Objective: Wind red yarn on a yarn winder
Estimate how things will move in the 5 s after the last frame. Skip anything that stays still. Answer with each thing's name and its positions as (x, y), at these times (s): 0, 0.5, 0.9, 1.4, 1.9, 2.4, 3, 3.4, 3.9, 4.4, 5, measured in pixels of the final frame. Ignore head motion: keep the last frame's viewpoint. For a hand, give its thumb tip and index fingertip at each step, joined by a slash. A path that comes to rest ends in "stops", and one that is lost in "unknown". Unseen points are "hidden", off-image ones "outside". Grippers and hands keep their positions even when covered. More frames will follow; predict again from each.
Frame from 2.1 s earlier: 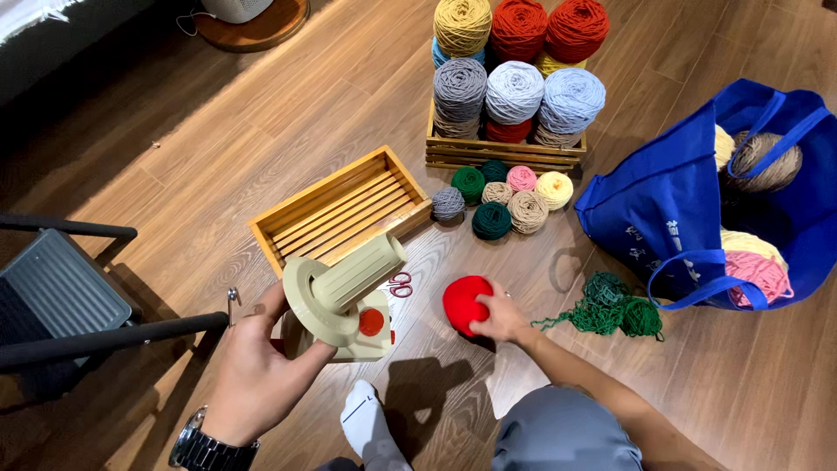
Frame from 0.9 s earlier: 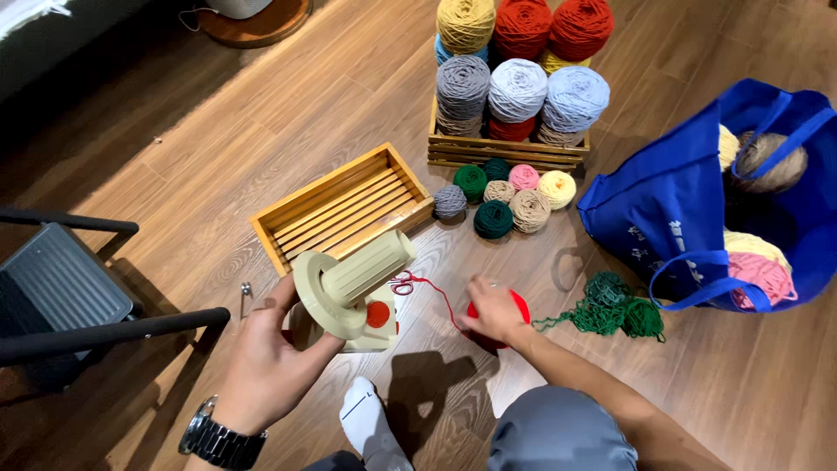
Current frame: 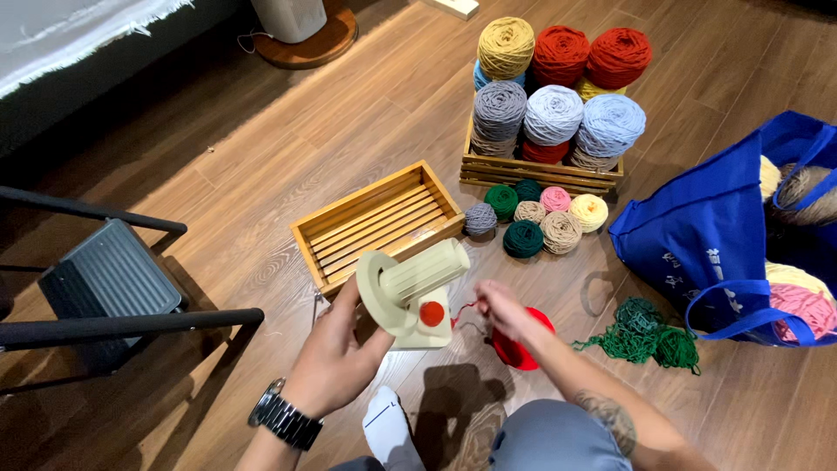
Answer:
cream and red yarn winder: (405, 296) (429, 318) (442, 300) (439, 223) (404, 231) (441, 255) (442, 270) (435, 276) (377, 252) (359, 251) (355, 249)
left hand: (405, 322)/(396, 272) (416, 335)/(423, 290) (430, 302)/(422, 257) (418, 242)/(411, 244) (392, 241)/(428, 233) (414, 257)/(456, 259) (415, 266)/(460, 268) (408, 265)/(451, 270) (353, 246)/(403, 246) (334, 262)/(379, 257) (335, 253)/(389, 242)
right hand: (475, 291)/(476, 291) (449, 319)/(447, 329) (461, 309)/(475, 328) (453, 254)/(463, 290) (485, 249)/(465, 231) (476, 276)/(434, 249) (460, 287)/(438, 250) (457, 291)/(431, 262) (517, 251)/(505, 251) (537, 241)/(534, 228) (505, 262)/(496, 248)

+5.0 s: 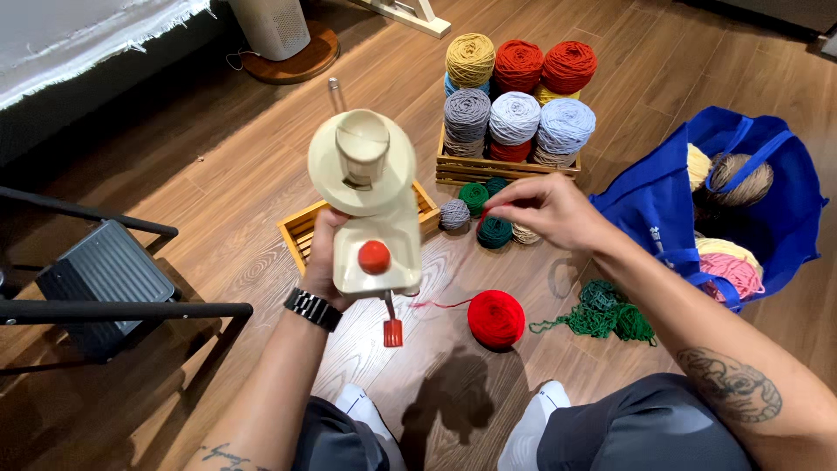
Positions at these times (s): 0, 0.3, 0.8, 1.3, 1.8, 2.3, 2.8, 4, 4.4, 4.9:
cream and red yarn winder: (368, 204) (412, 234) (416, 229) (434, 245) (432, 244) (421, 237) (441, 244) (412, 238) stops
left hand: (353, 204)/(395, 202) (388, 216)/(436, 205) (395, 222)/(441, 215) (405, 237)/(437, 243) (405, 234)/(437, 243) (395, 229)/(428, 234) (415, 249)/(439, 249) (409, 260)/(368, 204) (409, 260)/(372, 203) (408, 262)/(377, 203)
right hand: (491, 217)/(483, 206) (469, 234)/(458, 225) (479, 225)/(472, 224) (479, 199)/(503, 232) (479, 224)/(469, 213) (491, 216)/(484, 211) (505, 190)/(513, 209) (505, 204)/(496, 195) (507, 217)/(491, 209) (501, 223)/(489, 218)

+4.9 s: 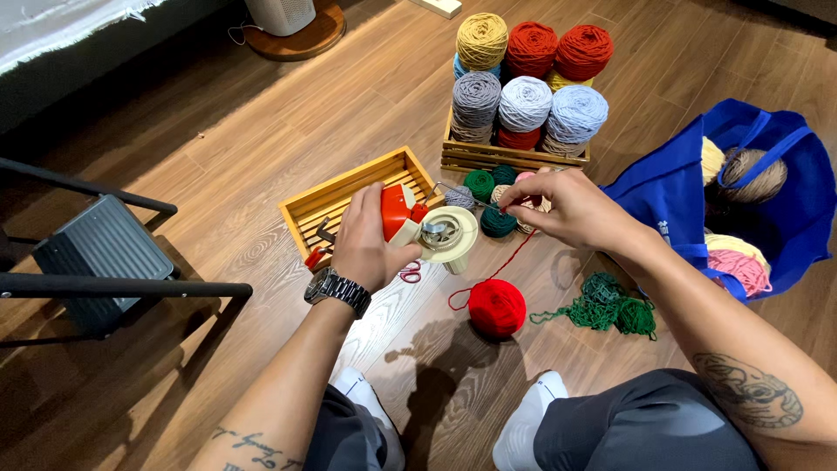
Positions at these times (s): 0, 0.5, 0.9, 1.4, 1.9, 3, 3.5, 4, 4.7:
cream and red yarn winder: (421, 225) (421, 226) (421, 227) (422, 227) (421, 231) (421, 224) (418, 221) (443, 237) (434, 239)
left hand: (412, 248)/(382, 186) (413, 250)/(383, 184) (414, 249)/(385, 185) (414, 250)/(386, 184) (419, 253)/(385, 188) (429, 234)/(386, 206) (426, 215)/(402, 220) (440, 237)/(436, 215) (437, 242)/(429, 217)
right hand: (510, 210)/(497, 204) (514, 216)/(501, 211) (514, 213)/(502, 207) (501, 231)/(491, 210) (508, 228)/(497, 231) (507, 208)/(500, 200) (498, 218)/(490, 211) (511, 202)/(506, 193) (486, 218)/(485, 218)

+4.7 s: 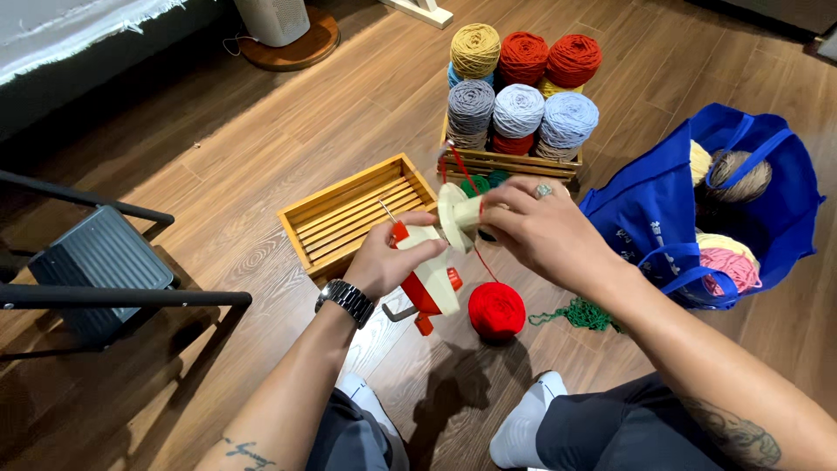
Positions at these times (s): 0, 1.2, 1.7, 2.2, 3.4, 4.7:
cream and red yarn winder: (438, 245) (448, 245) (447, 244) (456, 243) (469, 238) (479, 238)
left hand: (442, 247)/(432, 223) (426, 243)/(431, 218) (429, 242)/(430, 209) (440, 242)/(438, 214) (458, 246)/(449, 215) (471, 252)/(460, 222)
right hand: (490, 223)/(489, 223) (511, 218)/(503, 222) (516, 216)/(500, 207) (519, 199)/(515, 192) (518, 187)/(536, 165) (530, 174)/(557, 155)

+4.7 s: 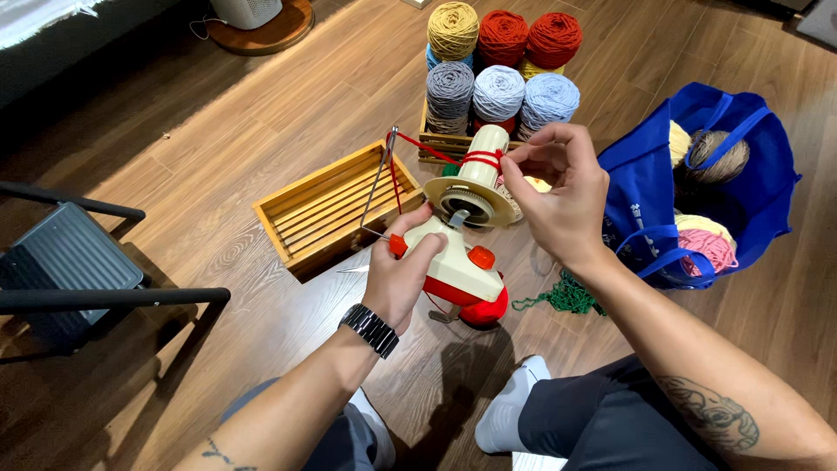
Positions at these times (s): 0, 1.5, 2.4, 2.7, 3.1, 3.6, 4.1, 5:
cream and red yarn winder: (455, 228) (458, 232) (454, 222) (447, 202) (452, 202) (502, 248) (448, 210) (461, 140)
left hand: (446, 243)/(436, 211) (449, 247)/(437, 207) (433, 226)/(424, 201) (434, 211)/(418, 194) (433, 211)/(438, 195) (470, 242)/(482, 227) (423, 215)/(428, 205) (463, 150)/(420, 137)
right hand: (505, 161)/(532, 140) (506, 173)/(508, 148) (540, 159)/(531, 138) (497, 196)/(472, 193) (474, 254)/(465, 239) (464, 271)/(454, 252) (438, 290)/(428, 274) (446, 220)/(444, 212)

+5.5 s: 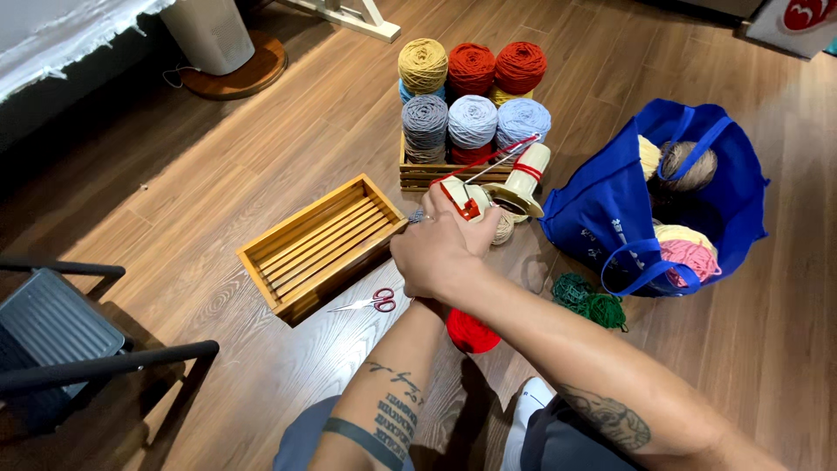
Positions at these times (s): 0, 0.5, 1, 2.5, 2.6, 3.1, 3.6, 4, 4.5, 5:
cream and red yarn winder: (487, 196) (453, 170) (453, 159) (457, 170) (437, 167) (439, 165) (441, 171) (433, 170) (463, 178) (493, 185)
left hand: (440, 192)/(403, 183) (449, 182)/(417, 177) (448, 165)/(429, 174) (455, 180)/(440, 180) (441, 176)/(425, 175) (440, 177)/(432, 179) (437, 185)/(420, 185) (435, 175)/(426, 177) (459, 183)/(451, 186) (477, 195)/(481, 191)
right hand: (475, 242)/(455, 211) (443, 206)/(459, 222) (504, 192)/(494, 176) (537, 184)/(520, 173) (514, 206)/(498, 191) (510, 190)/(506, 186) (513, 200)/(505, 193) (495, 227)/(489, 221) (551, 182)/(547, 167) (495, 230)/(485, 217)

